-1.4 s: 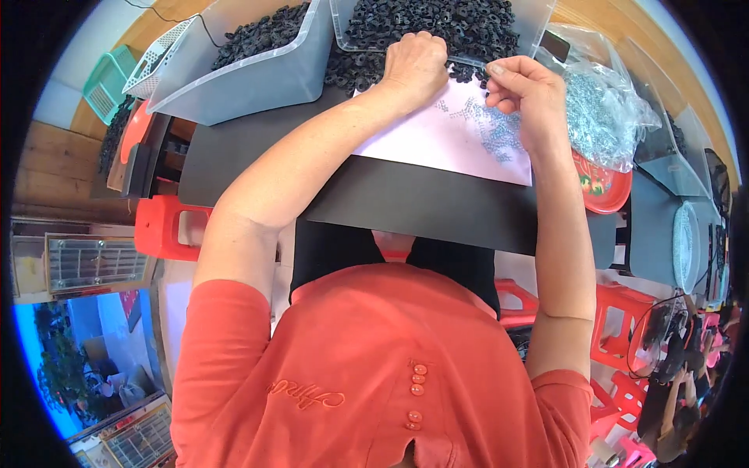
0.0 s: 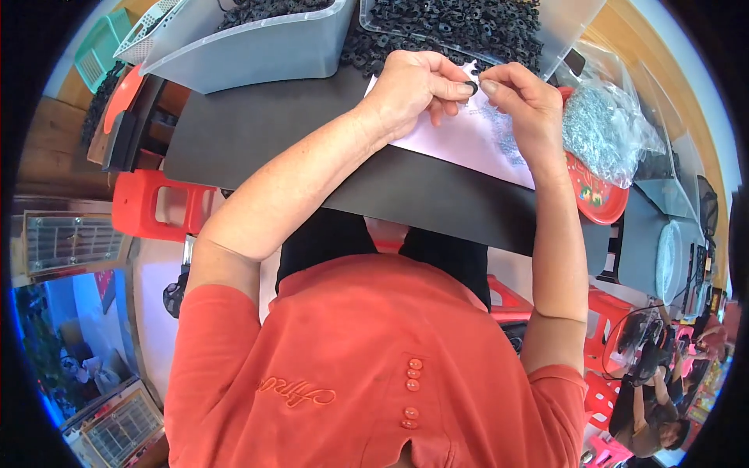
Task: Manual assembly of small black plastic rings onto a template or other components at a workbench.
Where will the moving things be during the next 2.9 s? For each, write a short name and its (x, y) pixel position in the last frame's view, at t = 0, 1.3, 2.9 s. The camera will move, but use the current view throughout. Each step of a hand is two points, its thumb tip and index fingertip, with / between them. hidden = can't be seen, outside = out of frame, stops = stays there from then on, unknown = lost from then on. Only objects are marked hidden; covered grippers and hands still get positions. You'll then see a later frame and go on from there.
small black plastic ring: (470, 87) (424, 30) (431, 40)
left hand: (468, 87)/(465, 85) (425, 33)/(428, 34) (421, 38)/(423, 37)
right hand: (487, 87)/(484, 82) (472, 97)/(466, 84) (408, 93)/(403, 79)

